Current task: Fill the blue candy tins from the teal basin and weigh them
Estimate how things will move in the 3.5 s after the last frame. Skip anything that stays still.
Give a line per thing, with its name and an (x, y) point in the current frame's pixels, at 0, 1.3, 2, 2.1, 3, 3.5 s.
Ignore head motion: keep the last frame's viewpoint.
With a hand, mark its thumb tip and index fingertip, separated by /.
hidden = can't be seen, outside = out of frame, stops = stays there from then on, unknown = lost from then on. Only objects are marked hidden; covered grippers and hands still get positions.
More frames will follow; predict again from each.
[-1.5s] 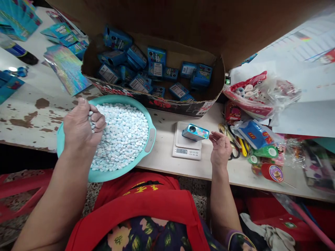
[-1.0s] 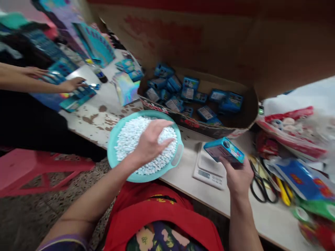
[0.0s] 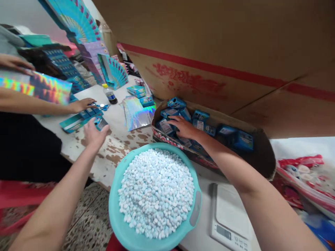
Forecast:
blue candy tin: (100, 123) (95, 136) stops
blue candy tin: hidden (207, 145) (180, 181) (179, 180) (181, 176) (180, 175)
left hand: (113, 124)/(105, 121) (168, 162)/(166, 164) (169, 154)/(164, 153) (171, 154)/(165, 153) (184, 142)/(176, 143) (173, 139)/(174, 139)
right hand: (178, 131)/(168, 122) (212, 145)/(216, 128) (170, 187)/(177, 167) (169, 186)/(177, 164) (170, 176)/(180, 153) (172, 178)/(186, 152)

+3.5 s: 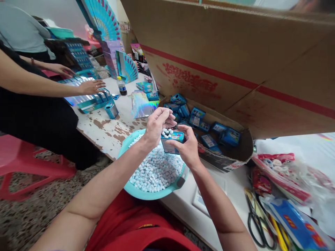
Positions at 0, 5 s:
blue candy tin: (172, 142) (163, 141)
left hand: (170, 109)/(171, 113) (168, 124)/(166, 123)
right hand: (166, 141)/(179, 127) (221, 107)/(230, 90)

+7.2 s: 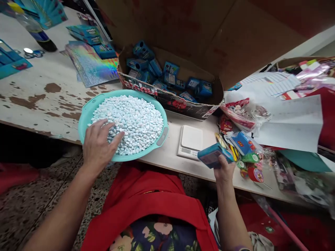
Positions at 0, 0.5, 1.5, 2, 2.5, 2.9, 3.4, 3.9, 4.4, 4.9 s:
blue candy tin: (215, 155) (200, 156) (164, 132) (146, 118) (150, 117) (149, 115) (150, 115) (151, 114) (157, 111) (165, 113)
left hand: (122, 135)/(115, 125) (125, 133)/(115, 118) (127, 100)/(128, 106) (127, 72)/(127, 84) (139, 77)/(134, 84) (138, 70)/(136, 84) (134, 64)/(135, 86) (139, 65)/(141, 84) (150, 72)/(150, 86) (135, 79)/(137, 90)
right hand: (218, 156)/(222, 152) (204, 154)/(203, 147) (157, 127)/(163, 121) (135, 118)/(142, 112) (137, 116)/(145, 109) (138, 114)/(145, 107) (138, 115)/(145, 107) (141, 116)/(148, 108) (146, 113)/(152, 104) (160, 117)/(167, 106)

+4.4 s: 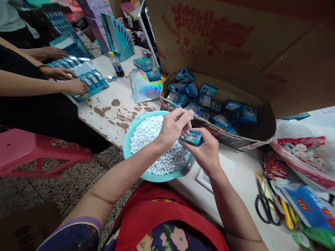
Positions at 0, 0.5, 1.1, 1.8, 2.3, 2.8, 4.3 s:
blue candy tin: (190, 139) (198, 141) (228, 167) (227, 166) (228, 166) (192, 152) (226, 167)
left hand: (194, 109)/(190, 119) (178, 111)/(176, 120) (179, 143)/(175, 134) (168, 116)/(166, 122) (170, 110)/(167, 124) (195, 116)/(187, 129) (173, 136)/(173, 135)
right hand: (180, 141)/(187, 132) (193, 148)/(202, 136) (227, 168)/(236, 164) (256, 177)/(254, 175) (223, 168)/(232, 163) (189, 158)/(194, 149) (263, 181)/(262, 178)

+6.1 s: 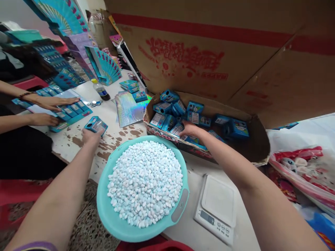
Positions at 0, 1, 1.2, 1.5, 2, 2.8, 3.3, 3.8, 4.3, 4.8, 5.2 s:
blue candy tin: (177, 130) (197, 175) (185, 194) (164, 189) (164, 177) (164, 174) (166, 174) (168, 173) (186, 167) (189, 172) (173, 174)
right hand: (178, 136)/(180, 127) (191, 179)/(197, 162) (178, 192)/(183, 180) (156, 196)/(163, 178) (153, 187)/(159, 169) (157, 180)/(162, 167) (159, 178)/(164, 164) (161, 179)/(167, 164) (178, 175)/(186, 159) (182, 176)/(190, 161) (166, 181)/(173, 166)

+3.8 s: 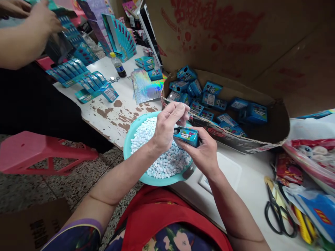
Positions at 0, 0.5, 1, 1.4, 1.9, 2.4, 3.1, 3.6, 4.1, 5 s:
blue candy tin: (186, 137) (202, 134) (204, 139) (189, 139) (180, 138) (182, 139) (182, 137) (182, 134) (189, 137) (194, 141)
left hand: (185, 102)/(188, 111) (168, 99)/(172, 105) (181, 131)/(177, 129) (172, 110)/(169, 118) (175, 105)/(170, 111) (184, 106)/(176, 112) (185, 102)/(178, 108) (182, 100)/(179, 110) (169, 101)/(172, 106) (166, 109)/(166, 118)
right hand: (179, 140)/(185, 130) (194, 139)/(203, 128) (197, 141)/(205, 131) (183, 143)/(189, 133) (176, 142)/(180, 131) (175, 140)/(182, 131) (176, 140)/(182, 131) (176, 138)/(181, 129) (183, 142)/(191, 130) (189, 146)/(196, 136)

